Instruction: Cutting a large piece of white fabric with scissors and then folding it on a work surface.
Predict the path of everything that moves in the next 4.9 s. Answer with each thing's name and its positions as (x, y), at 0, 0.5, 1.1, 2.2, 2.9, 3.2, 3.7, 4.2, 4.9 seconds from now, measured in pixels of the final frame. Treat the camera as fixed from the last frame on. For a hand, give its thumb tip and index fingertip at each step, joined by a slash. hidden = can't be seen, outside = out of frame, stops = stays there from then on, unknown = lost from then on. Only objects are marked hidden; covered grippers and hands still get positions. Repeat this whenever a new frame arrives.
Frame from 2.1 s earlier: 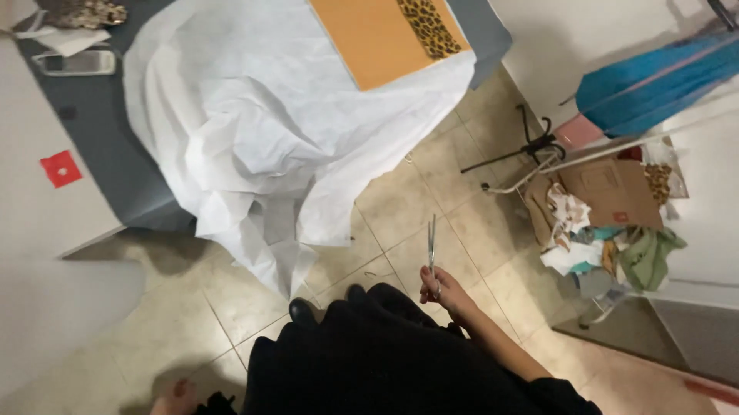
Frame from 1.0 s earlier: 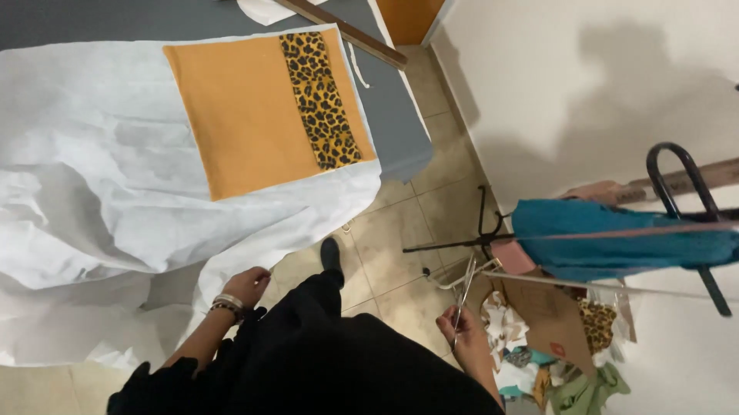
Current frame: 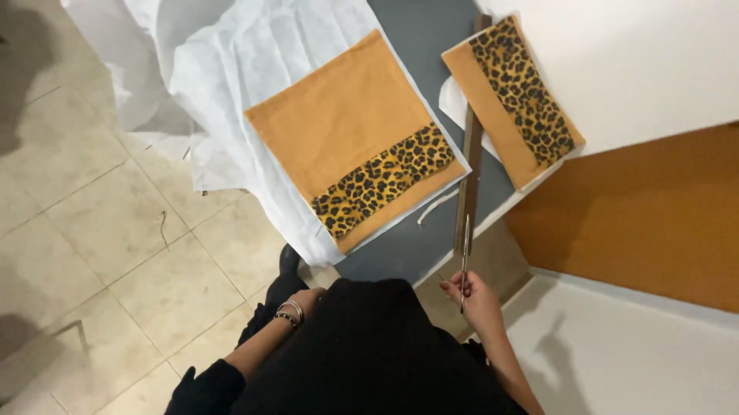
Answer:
metal scissors: (464, 265) (419, 249) (368, 281) (356, 275) (351, 270) stops
large white fabric: (225, 75) (225, 75) (268, 184) (286, 202) stops
left hand: (328, 301)/(331, 290) (325, 286)/(323, 277) (324, 266)/(311, 265) (316, 269)/(313, 277) stops
right hand: (438, 284)/(448, 281) (407, 274)/(416, 269) (377, 309)/(381, 304) (354, 299)/(359, 292) (351, 298)/(358, 293) stops

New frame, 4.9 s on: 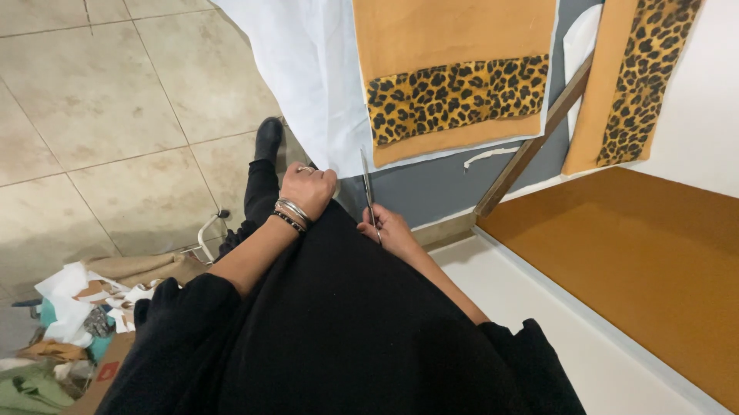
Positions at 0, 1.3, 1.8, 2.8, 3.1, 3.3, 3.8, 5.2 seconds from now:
metal scissors: (369, 194) (369, 192) (369, 192) (383, 194) (383, 193) (388, 199) (447, 127) (420, 191)
left hand: (326, 178)/(324, 186) (327, 178)/(324, 186) (326, 175)/(324, 182) (333, 143)/(346, 145) (328, 138)/(340, 136) (329, 135)/(340, 132) (335, 134)/(341, 128) (323, 204)/(320, 211)
right hand: (356, 225)/(365, 223) (357, 222)/(366, 219) (357, 221)/(365, 219) (378, 225)/(379, 222) (378, 225)/(380, 221) (381, 231)/(384, 226) (417, 140)/(444, 124) (399, 209)/(411, 196)

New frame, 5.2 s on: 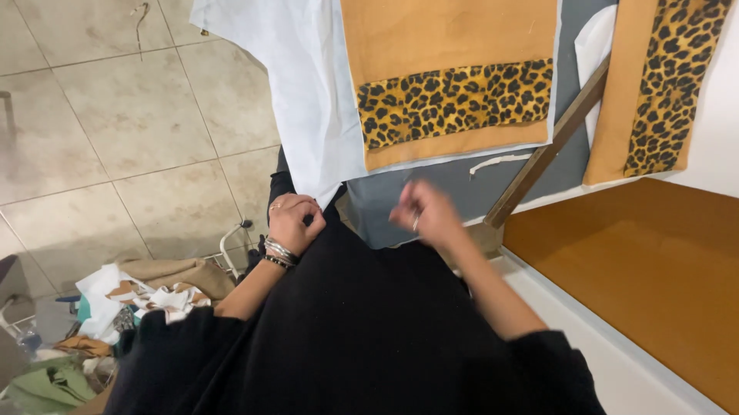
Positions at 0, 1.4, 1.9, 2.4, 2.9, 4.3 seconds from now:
metal scissors: (413, 198) (360, 198) (360, 197) (362, 197) (363, 196) (355, 157)
large white fabric: (309, 81) (303, 74) (307, 73) (305, 74) (304, 78) (301, 53)
right hand: (391, 216)/(404, 204) (349, 226)/(357, 223) (348, 224)/(358, 223) (351, 225)/(361, 224) (350, 225)/(362, 224) (339, 187)/(357, 195)

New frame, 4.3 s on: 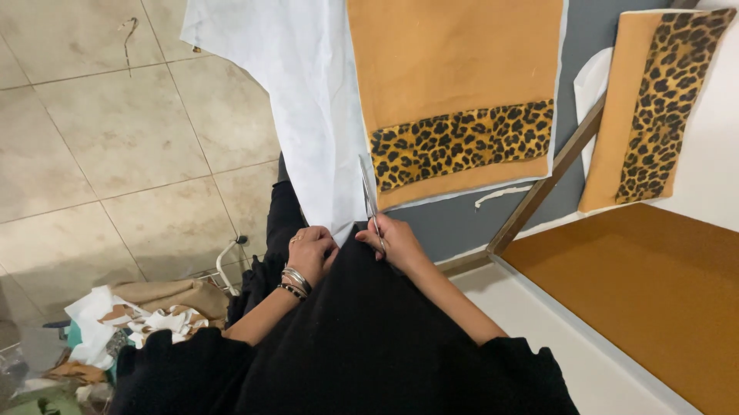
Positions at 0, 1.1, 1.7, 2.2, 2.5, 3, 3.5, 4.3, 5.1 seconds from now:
metal scissors: (371, 202) (360, 168) (354, 147) (352, 128) (350, 112) (349, 91) (346, 60) (335, 20) (335, 24)
large white fabric: (312, 92) (306, 56) (310, 41) (320, 27) (321, 25) (325, 16) (325, 1) stops
left hand: (337, 250)/(333, 251) (339, 249)/(333, 249) (335, 244)/(335, 246) (339, 239)/(339, 241) (342, 238)/(341, 240) (342, 236)/(337, 238) (338, 235)/(336, 238) (334, 232)/(332, 236) (320, 224)/(323, 225)
right hand: (356, 232)/(372, 237) (347, 201)/(365, 208) (340, 177)/(360, 185) (336, 158)/(357, 167) (331, 143)/(353, 156) (331, 123)/(354, 136) (327, 94)/(350, 107) (335, 57)/(343, 69) (320, 61)/(346, 78)

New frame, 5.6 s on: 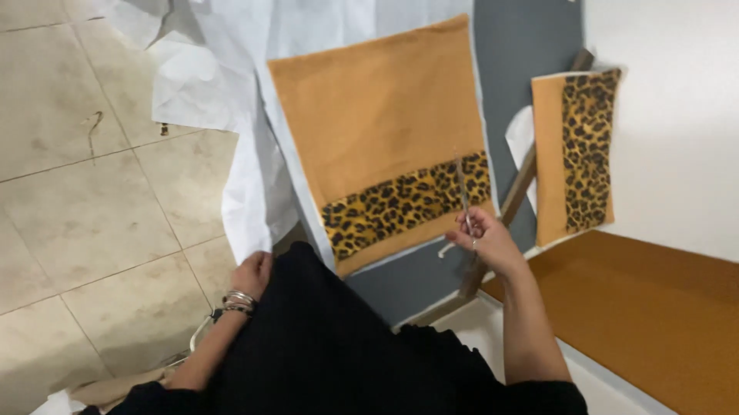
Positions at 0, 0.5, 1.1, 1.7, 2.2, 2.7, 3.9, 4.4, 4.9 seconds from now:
metal scissors: (465, 205) (551, 159) (515, 58) stops
large white fabric: (237, 75) (241, 196) (252, 143) (276, 66) (250, 61) (249, 55) outside outside outside
large orange fabric panel with leopard stripe: (387, 144) (382, 155) (380, 154) (411, 166) (428, 202) (422, 195) (383, 245) (381, 246) (373, 230)
left hand: (269, 259)/(273, 263) (331, 265)/(307, 252) (322, 281)/(334, 251) (392, 289)/(394, 283) (374, 324)/(379, 311) (126, 150)/(126, 111) unknown
right hand: (449, 235)/(458, 220) (540, 182)/(553, 165) (473, 204)/(482, 189) (525, 188)/(529, 183) (536, 219)/(541, 215) (519, 219)/(520, 223) (488, 272)/(491, 275) (476, 286)/(477, 297) (467, 270)/(467, 278)

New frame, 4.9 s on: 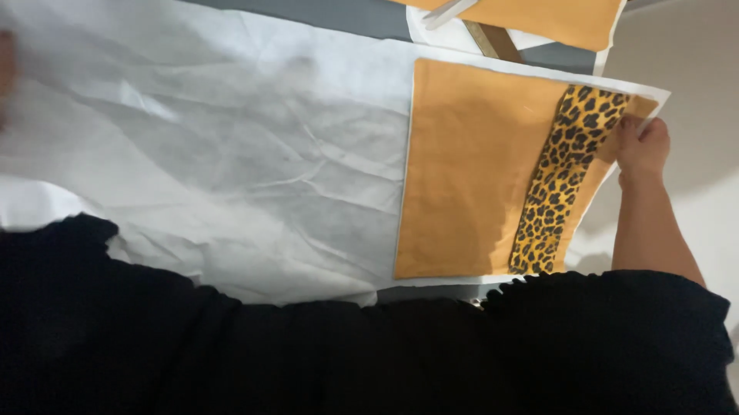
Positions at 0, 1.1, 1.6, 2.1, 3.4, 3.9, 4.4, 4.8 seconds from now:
large white fabric: (214, 150) (262, 226) (236, 213) (206, 236) (204, 117) (249, 127) (313, 213) (313, 213)
large orange fabric panel with leopard stripe: (508, 171) (500, 121) (504, 115) (496, 148) (504, 144) stops
left hand: (91, 65)/(25, 29) (243, 273)/(252, 275) (255, 281)/(265, 283) (129, 312)/(155, 315) outside (221, 45)/(198, 23) (362, 189)/(349, 174) (430, 293)/(415, 278)
right hand: (624, 120)/(631, 124) (593, 130)/(605, 125) (602, 109)/(605, 106) (597, 120)/(635, 99) (490, 95)/(532, 69) (502, 100)/(543, 73) (529, 121)/(571, 93) (602, 182)/(620, 167)

